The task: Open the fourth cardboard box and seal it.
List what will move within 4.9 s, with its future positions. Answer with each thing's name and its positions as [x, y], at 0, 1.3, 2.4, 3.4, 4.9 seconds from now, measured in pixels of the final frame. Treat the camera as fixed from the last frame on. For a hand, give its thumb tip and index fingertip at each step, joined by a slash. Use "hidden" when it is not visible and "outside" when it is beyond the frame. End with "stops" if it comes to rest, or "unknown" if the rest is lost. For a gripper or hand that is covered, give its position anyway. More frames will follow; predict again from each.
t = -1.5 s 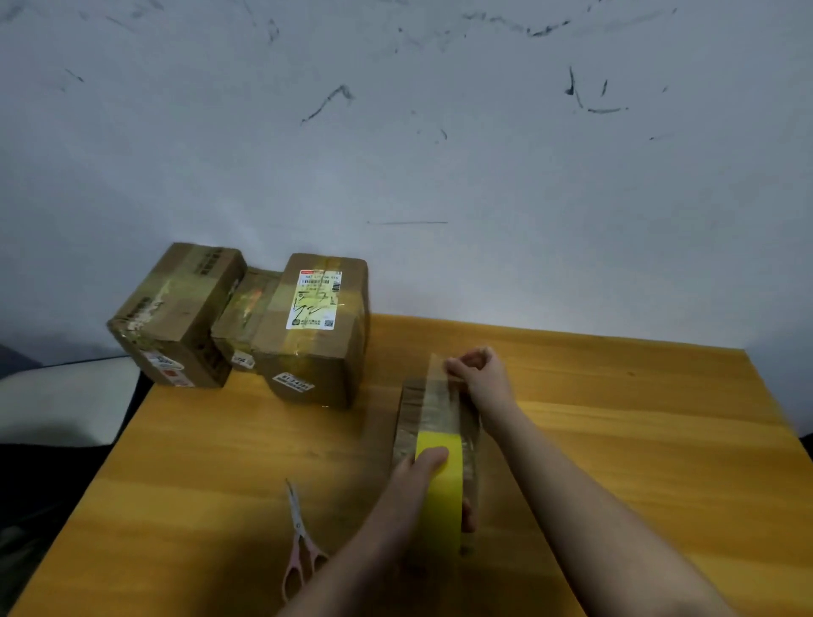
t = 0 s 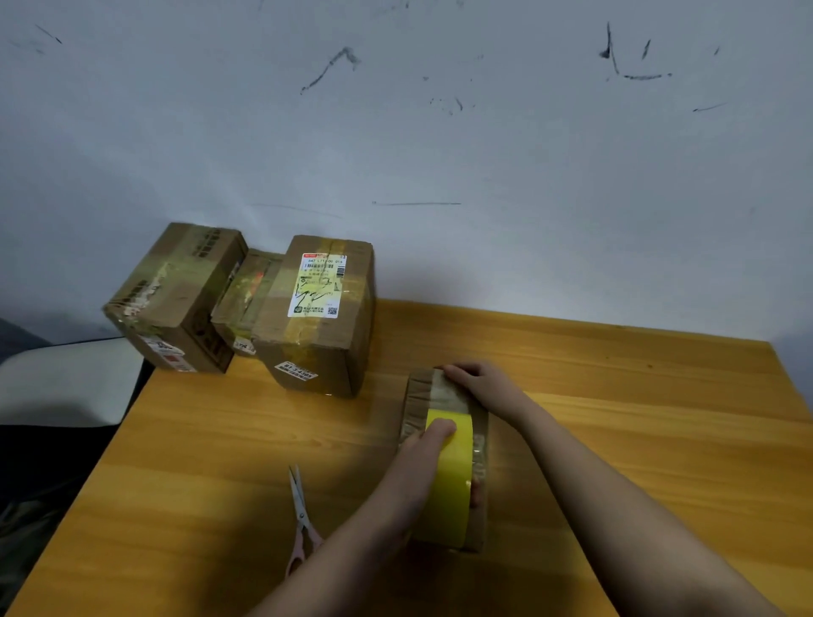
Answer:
small taped cardboard box: [442, 439] [441, 413] [453, 439] [444, 437] [432, 450]
yellow packing tape roll: [446, 477] [412, 471] [408, 488] [343, 578] [329, 609]
left hand: [453, 423]/[466, 445] [443, 412]/[449, 462] [425, 435]/[435, 445] [403, 476]/[393, 521] [365, 529]/[371, 540]
right hand: [445, 367]/[437, 373] [465, 347]/[463, 347] [445, 463]/[439, 398] [430, 407]/[443, 389] [394, 469]/[424, 396]

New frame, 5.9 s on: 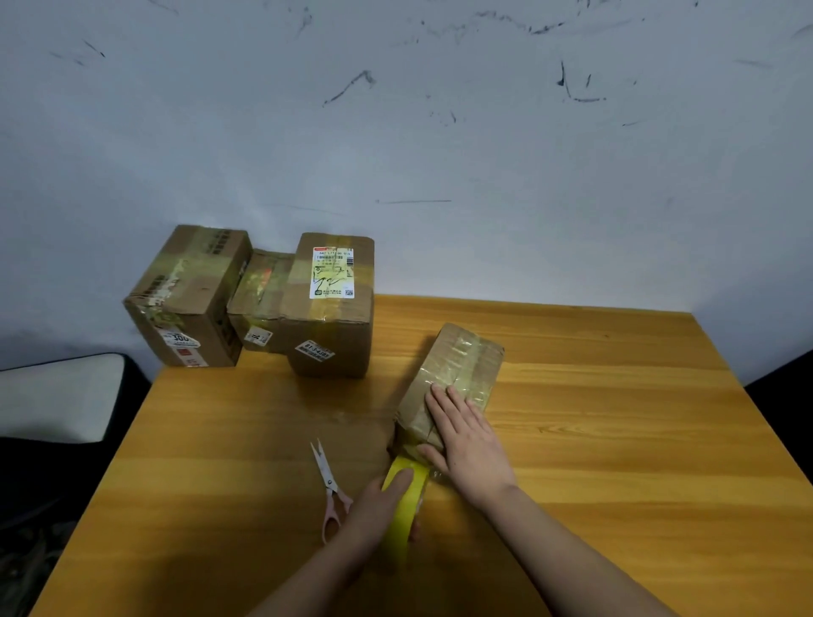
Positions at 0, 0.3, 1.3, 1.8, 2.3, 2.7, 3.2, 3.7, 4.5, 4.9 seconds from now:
yellow packing tape roll: [403, 508] [405, 505] [415, 490] [415, 490] [415, 490] [437, 488] [430, 487] [429, 490] [433, 496] [418, 518]
pink-handled scissors: [332, 491] [332, 491] [332, 491] [319, 502] [360, 451] [473, 458] [530, 477] [495, 469] [490, 463] [488, 467]
left hand: [413, 470]/[415, 489] [416, 467]/[420, 488] [318, 490]/[318, 483] [314, 506]/[316, 519] [372, 436]/[384, 435] [413, 416]/[416, 423] [429, 453]/[416, 459] [426, 457]/[416, 458] [428, 459]/[415, 464] [421, 468]/[413, 475]
right hand: [420, 442]/[432, 403] [422, 441]/[433, 404] [351, 466]/[350, 457] [327, 509]/[341, 514] [388, 458]/[388, 469] [484, 489]/[486, 498] [533, 506]/[546, 503] [497, 489]/[511, 484] [496, 481]/[523, 473] [486, 483]/[525, 474]

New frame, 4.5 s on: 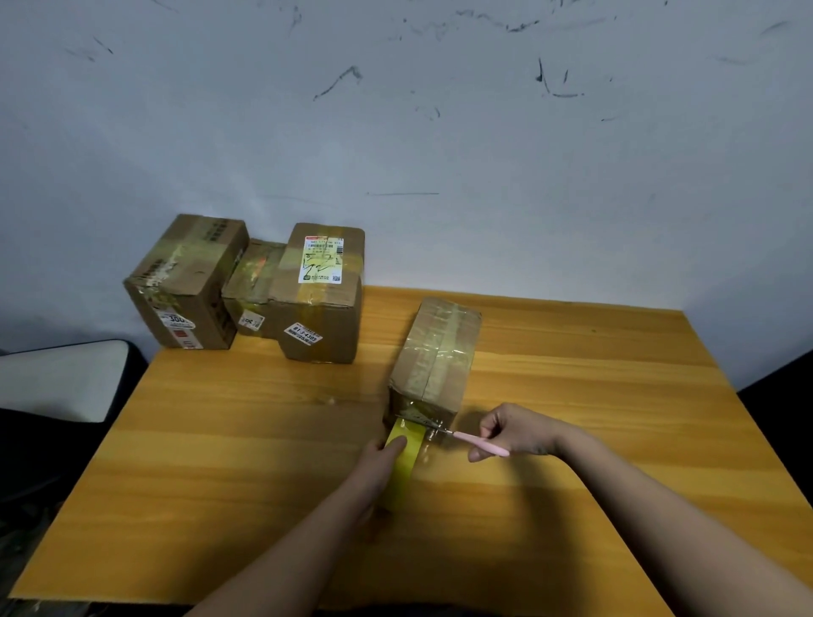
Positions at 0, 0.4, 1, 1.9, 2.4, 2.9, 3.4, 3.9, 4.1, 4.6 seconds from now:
small taped cardboard box: [434, 363] [434, 363] [434, 363] [437, 361] [434, 361] [428, 384] [434, 386] [446, 406] stops
yellow packing tape roll: [401, 464] [384, 481] [275, 455] stops
pink-handled scissors: [457, 435] [454, 437] [380, 479] [369, 486] stops
left hand: [404, 435]/[393, 442] [396, 443]/[390, 451] [302, 474]/[292, 453] [424, 397]/[421, 348] [420, 410]/[420, 351] [460, 476]/[458, 418] [449, 400]/[451, 356] [424, 375]/[413, 362] [434, 343]/[430, 332] [441, 350]/[421, 349]
right hand: [467, 457]/[492, 449] [456, 457]/[494, 450] [389, 490]/[400, 462] [421, 402]/[430, 368] [431, 419]/[425, 365] [483, 374]/[519, 374] [481, 377]/[485, 370] [476, 370]/[483, 358] [449, 343]/[451, 345] [451, 350]/[467, 362]

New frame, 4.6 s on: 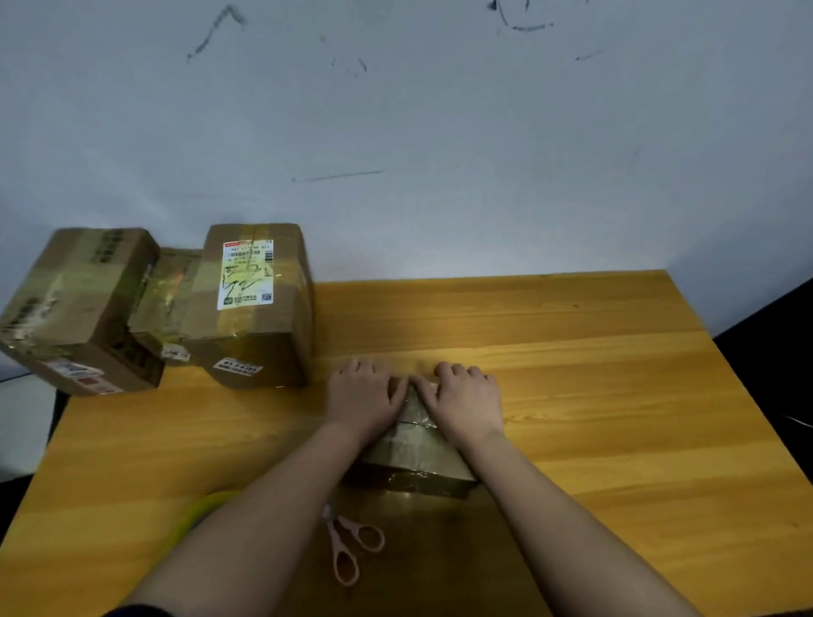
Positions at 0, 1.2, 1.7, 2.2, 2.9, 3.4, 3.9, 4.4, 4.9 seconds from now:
small taped cardboard box: [417, 439] [409, 441] [401, 441] [405, 449] stops
yellow packing tape roll: [210, 524] [210, 524] [210, 524] [216, 553] [199, 576] [250, 601] [337, 597] outside [405, 604]
left hand: [405, 372]/[382, 368] [347, 390]/[342, 404] [334, 410]/[314, 399] [239, 600]/[231, 544] [229, 594]/[239, 526] [276, 585]/[291, 526] [367, 585]/[363, 531] [389, 538]/[389, 544] [434, 547]/[437, 540]
right hand: [415, 375]/[438, 376] [457, 387]/[471, 394] [452, 379]/[470, 372] [283, 490]/[278, 480] [214, 559]/[229, 510] [288, 507]/[294, 506] [373, 483]/[375, 498] [435, 424]/[444, 446] [429, 388]/[442, 403]

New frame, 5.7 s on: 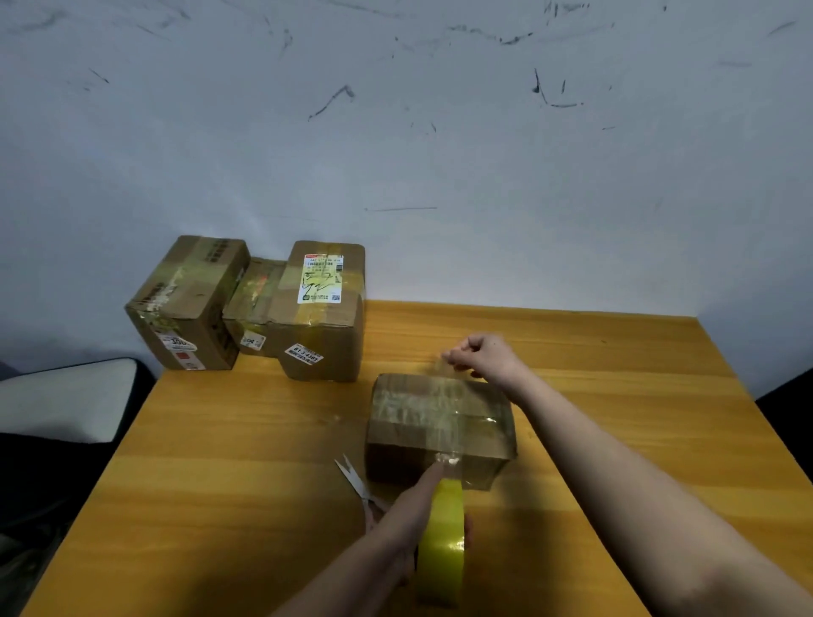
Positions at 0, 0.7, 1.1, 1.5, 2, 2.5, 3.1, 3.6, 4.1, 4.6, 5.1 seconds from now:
small taped cardboard box: [441, 429] [439, 423] [435, 422] [441, 422] [444, 416] [443, 413] [432, 453] [434, 458] [425, 456] [431, 450] [431, 449]
yellow packing tape roll: [441, 541] [436, 514] [435, 507] [436, 504] [438, 492] [436, 491] [432, 410] [429, 419] [388, 451] [404, 438] [398, 439]
left hand: [445, 461]/[477, 514] [434, 453]/[464, 492] [430, 445]/[452, 483] [436, 444]/[453, 473] [440, 473]/[447, 487] [448, 480]/[443, 483] [441, 389]/[436, 393] [451, 377]/[427, 392] [424, 402]/[386, 414] [411, 393]/[402, 398] [410, 402]/[397, 400]
right hand: [442, 355]/[453, 358] [430, 373]/[445, 380] [442, 355]/[439, 356] [421, 430]/[428, 389] [432, 431]/[434, 400] [430, 432]/[429, 410] [453, 401]/[436, 393] [451, 399]/[445, 399] [449, 423]/[444, 399] [425, 467]/[438, 420] [406, 476]/[424, 434]

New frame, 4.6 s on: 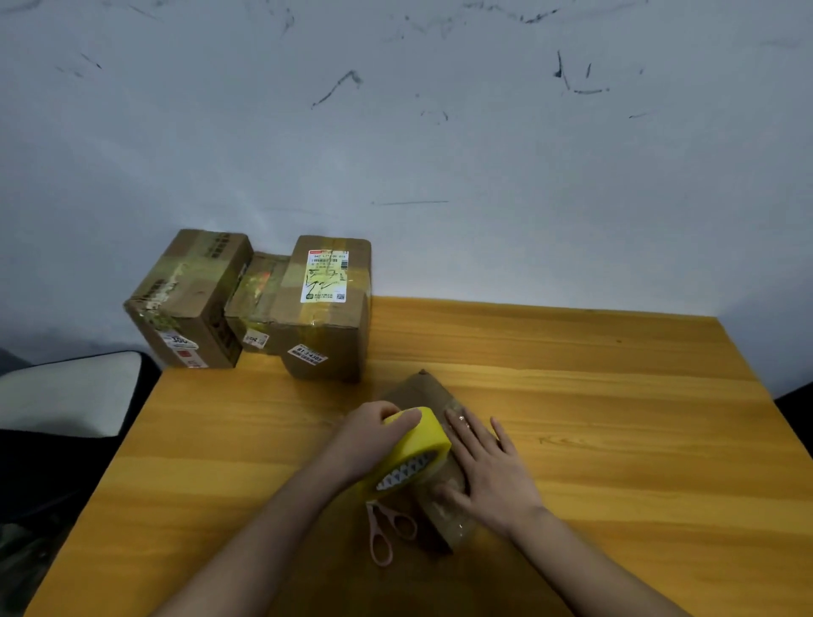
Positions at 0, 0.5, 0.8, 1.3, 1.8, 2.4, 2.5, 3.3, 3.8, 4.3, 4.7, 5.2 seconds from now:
small taped cardboard box: [438, 458] [438, 458] [438, 460] [435, 457] [436, 454] [439, 454] [440, 452] [440, 448] [444, 448] [458, 440] [464, 443] [465, 442]
yellow packing tape roll: [410, 453] [405, 453] [400, 464] [373, 485] [366, 496] [367, 502] [361, 508] [350, 549] [359, 520] [418, 429] [453, 415] [450, 413]
left hand: [418, 403]/[408, 406] [417, 414]/[403, 409] [416, 413]/[394, 407] [393, 447]/[363, 451] [381, 453]/[356, 444] [390, 456]/[376, 471] [387, 458]/[368, 476] [381, 490]/[370, 507] [387, 468]/[371, 481] [425, 394]/[412, 390] [467, 375]/[461, 379] [468, 372]/[453, 372]
right hand: [432, 477]/[445, 426] [412, 487]/[431, 441] [409, 487]/[425, 432] [400, 491]/[423, 443] [406, 531]/[396, 463] [406, 491]/[397, 440] [407, 493]/[401, 453] [388, 465]/[407, 431] [404, 433]/[440, 384] [461, 388]/[459, 393] [475, 439]/[474, 391] [458, 448]/[469, 388]

